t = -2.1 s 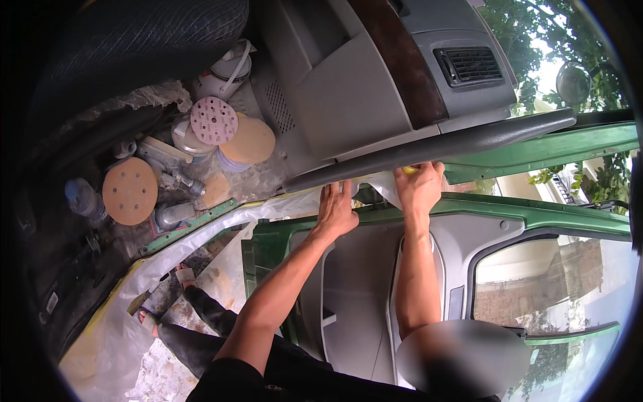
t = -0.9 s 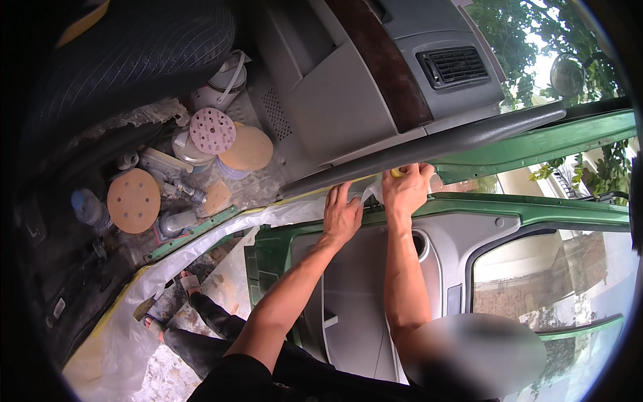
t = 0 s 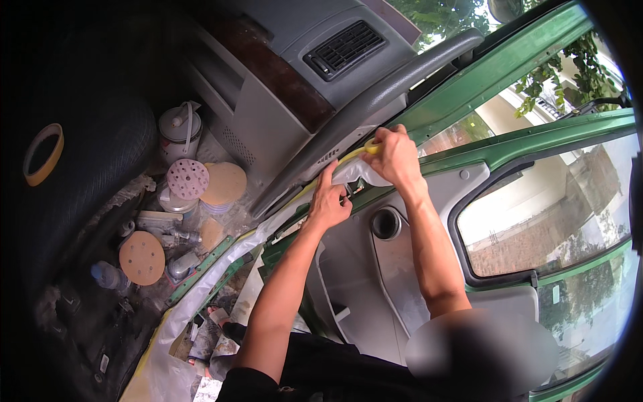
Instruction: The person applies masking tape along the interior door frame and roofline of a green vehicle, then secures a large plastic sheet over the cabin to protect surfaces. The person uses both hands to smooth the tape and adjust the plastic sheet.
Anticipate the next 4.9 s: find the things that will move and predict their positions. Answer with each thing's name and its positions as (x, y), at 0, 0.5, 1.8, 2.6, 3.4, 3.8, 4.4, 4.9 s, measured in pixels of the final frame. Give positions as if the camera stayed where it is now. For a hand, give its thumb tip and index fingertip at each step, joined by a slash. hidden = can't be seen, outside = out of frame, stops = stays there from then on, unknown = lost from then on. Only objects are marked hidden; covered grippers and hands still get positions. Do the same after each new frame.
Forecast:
roll of masking film with yellow tape edge: (374, 152) (395, 139) (446, 98) (437, 97) (449, 96) (477, 62) (478, 65) (521, 65)
translucent plastic sheet: (296, 203) (299, 204) (325, 187) (340, 182) (357, 168) (368, 163) (392, 136) (479, 84)
left hand: (346, 199)/(343, 197) (355, 200)/(352, 194) (376, 188)/(377, 175) (408, 163)/(408, 151) (422, 156)/(417, 141) (432, 153)/(431, 142) (469, 129)/(471, 117) (456, 131)/(453, 123)
right hand: (365, 156)/(380, 143) (383, 135)/(400, 130) (436, 97)/(455, 85) (432, 93)/(447, 85) (444, 97)/(453, 78) (475, 57)/(488, 47) (473, 60)/(488, 53) (504, 62)/(524, 55)

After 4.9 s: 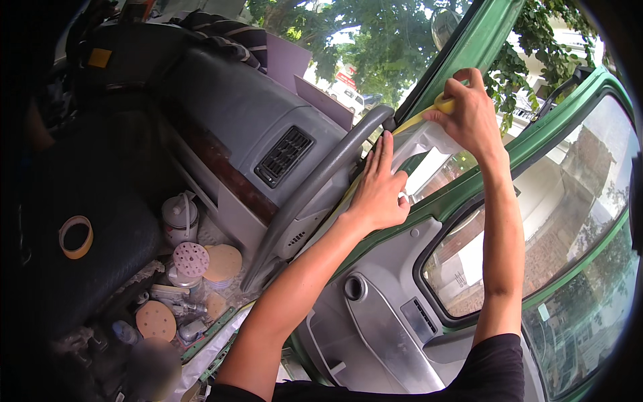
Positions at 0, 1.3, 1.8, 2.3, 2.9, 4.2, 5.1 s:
roll of masking film with yellow tape edge: (446, 111) (431, 95) (419, 94) (466, 60) (453, 54) (463, 46) (471, 50)
translucent plastic sheet: (410, 146) (425, 125) (422, 124) (438, 109) (400, 158) (407, 124) (408, 140)
left hand: (401, 195)/(396, 189) (424, 166)/(423, 155) (420, 163)/(421, 150) (422, 169)/(413, 153) (425, 119)/(420, 114) (433, 53)/(419, 58) (467, 73)/(464, 58)
right hand: (428, 116)/(447, 99) (423, 95)/(438, 80) (418, 98)/(427, 81) (454, 67)/(465, 48) (454, 55)/(461, 50) (456, 36)/(469, 30) (456, 49)/(468, 39)

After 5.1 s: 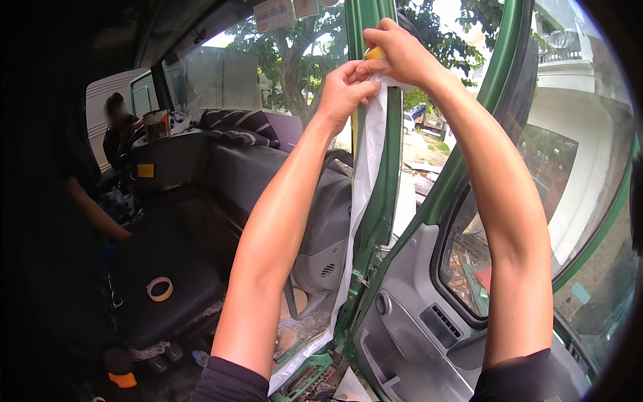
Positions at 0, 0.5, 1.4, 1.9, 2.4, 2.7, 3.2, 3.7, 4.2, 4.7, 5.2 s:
roll of masking film with yellow tape edge: (378, 55) (377, 57) (420, 169) (441, 279) (240, 378) (184, 401) (129, 275) (136, 277) stops
yellow masking tape roll: (160, 289) (160, 289) (160, 289) (160, 289) (160, 289) (161, 289) (251, 327) (346, 355) (320, 383) (280, 400) (290, 401)
translucent plastic sheet: (367, 166) (362, 164) (353, 206) (336, 211) (289, 278) (289, 278) (289, 278) (289, 278) (289, 278) (260, 356) (239, 377)
left hand: (381, 81)/(377, 67) (381, 78)/(378, 76) (373, 73)/(371, 75) (288, 74)/(282, 60) (261, 383)/(227, 357) (190, 392)/(163, 380) (136, 279)/(114, 258) outside/(246, 394) outside outside outside
right hand: (363, 66)/(370, 46) (364, 67)/(373, 51) (364, 31)/(391, 18) (455, 273)/(453, 252) (224, 351)/(228, 343) (170, 293)/(160, 289) (268, 315)/(249, 305) (336, 352)/(341, 347) (296, 372)/(299, 377) (263, 388)/(268, 393) (276, 399)/(279, 400)

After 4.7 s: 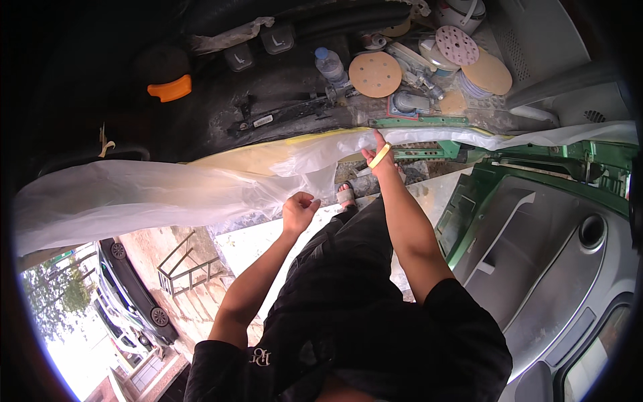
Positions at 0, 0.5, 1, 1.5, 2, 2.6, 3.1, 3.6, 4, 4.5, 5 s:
yellow masking tape roll: (380, 156) (387, 166) (354, 182) (379, 194) (361, 205) (464, 169) (480, 168) (474, 172) (460, 194) (434, 200) (482, 187)
translucent plastic sheet: (462, 138) (386, 150) (296, 199) (389, 169) (474, 179) (574, 210) (621, 193) (582, 193) (573, 201) (592, 168) hidden
left hand: (314, 201)/(309, 197) (312, 176)/(299, 166) (313, 189)/(315, 184) (299, 192)/(301, 190) (302, 189)/(312, 194) (328, 186)/(327, 179) (295, 195)/(287, 190) (246, 177)/(241, 178) (360, 168)/(351, 171) (502, 154)/(501, 140) (437, 154)/(436, 151)
right hand: (375, 131)/(375, 138) (377, 153)/(379, 155) (348, 168)/(345, 145) (379, 172)/(381, 165) (359, 185)/(361, 180) (472, 145)/(477, 159) (485, 152)/(488, 152) (483, 168)/(486, 165) (467, 185)/(472, 182) (440, 193)/(442, 188) (476, 170)/(508, 164)

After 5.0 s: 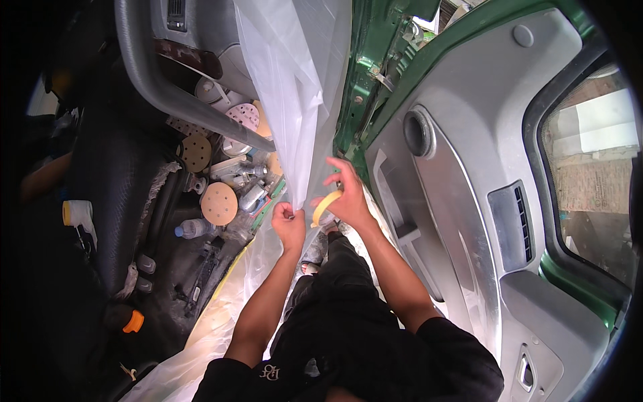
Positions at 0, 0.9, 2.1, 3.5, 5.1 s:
yellow masking tape roll: (327, 208) (256, 244) (210, 192) (28, 228) hidden
translucent plastic sheet: (296, 95) (258, 26) (148, 24) hidden hidden
translucent plastic sheet: (171, 377) (171, 377) (171, 377) (171, 377) (155, 364)
left hand: (299, 209)/(295, 209) (181, 55)/(106, 32) (51, 152)/(80, 98) unknown
right hand: (313, 202)/(329, 168) (259, 234)/(255, 230) (176, 186)/(167, 115) unknown

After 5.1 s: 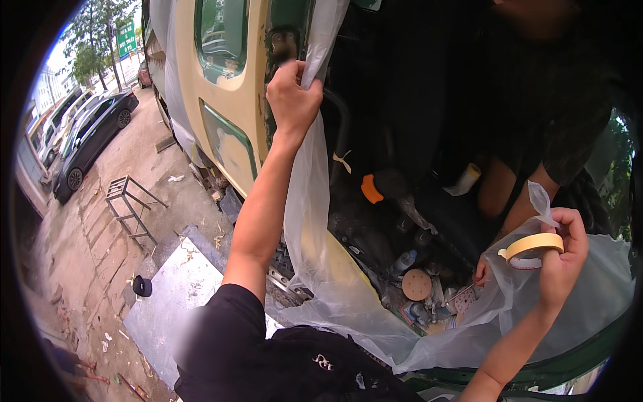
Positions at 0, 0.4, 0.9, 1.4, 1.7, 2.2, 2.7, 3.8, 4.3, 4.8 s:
yellow masking tape roll: (533, 250) (532, 249) (531, 240) (522, 249) (514, 257) (501, 270) (443, 240) (513, 272) (527, 273) (524, 245)
translucent plastic sheet: (568, 307) (570, 306) (576, 287) (573, 297) (573, 300) (567, 319) (577, 299) stops
translucent plastic sheet: (309, 171) (333, 196) (379, 136) (411, 138) (418, 139) (390, 138) (390, 139) (469, 160) (473, 123) (454, 117)
left hand: (316, 75)/(308, 66) (356, 120)/(344, 102) (449, 176)/(444, 174) (482, 208)/(480, 198) (483, 213)/(481, 204) (425, 222)/(407, 203) (406, 261)/(411, 249) (466, 275)/(492, 263) (512, 245)/(532, 238) (516, 240)/(519, 228)
right hand: (551, 231)/(553, 221) (546, 230)/(547, 217) (540, 213)/(545, 191) (523, 224)/(534, 198) (507, 236)/(524, 198) (499, 250)/(525, 215) (415, 226)/(395, 166) (518, 240)/(527, 250) (538, 263)/(548, 245) (534, 242)/(542, 240)

